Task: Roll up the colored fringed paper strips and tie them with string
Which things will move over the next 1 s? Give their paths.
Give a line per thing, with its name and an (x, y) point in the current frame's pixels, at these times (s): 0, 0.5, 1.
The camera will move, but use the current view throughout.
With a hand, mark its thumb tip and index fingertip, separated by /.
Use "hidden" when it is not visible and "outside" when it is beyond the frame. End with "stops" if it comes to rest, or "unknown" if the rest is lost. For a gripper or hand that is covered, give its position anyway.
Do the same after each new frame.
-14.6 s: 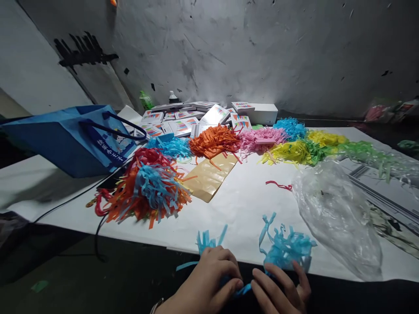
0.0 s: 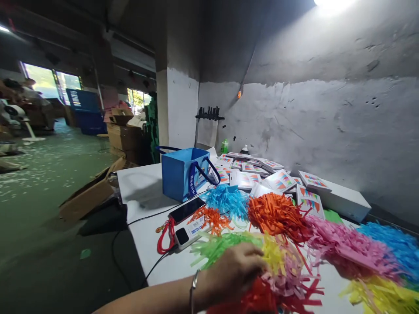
green paper tassel: (221, 248) (233, 241) (251, 286)
left hand: (262, 274)/(268, 269) (245, 216)/(246, 216) outside

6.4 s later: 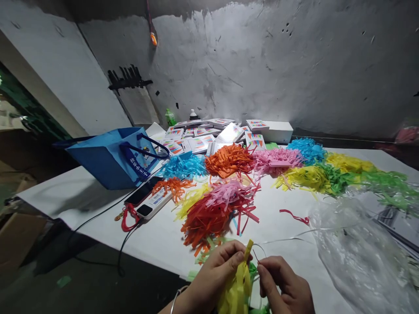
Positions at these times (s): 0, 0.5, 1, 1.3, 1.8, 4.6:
white string: hidden hidden hidden (262, 246) (264, 248) (302, 248)
yellow paper tassel: (237, 286) (235, 290) (238, 296) (242, 303) (242, 299) hidden
pink paper tassel: (229, 193) (229, 193) (229, 193) (229, 193) (229, 193) (261, 232)
left hand: (247, 253)/(246, 263) (248, 260)/(247, 267) (254, 270)/(249, 280) (254, 279)/(252, 288) (257, 276)/(254, 285) (244, 244)/(249, 243)

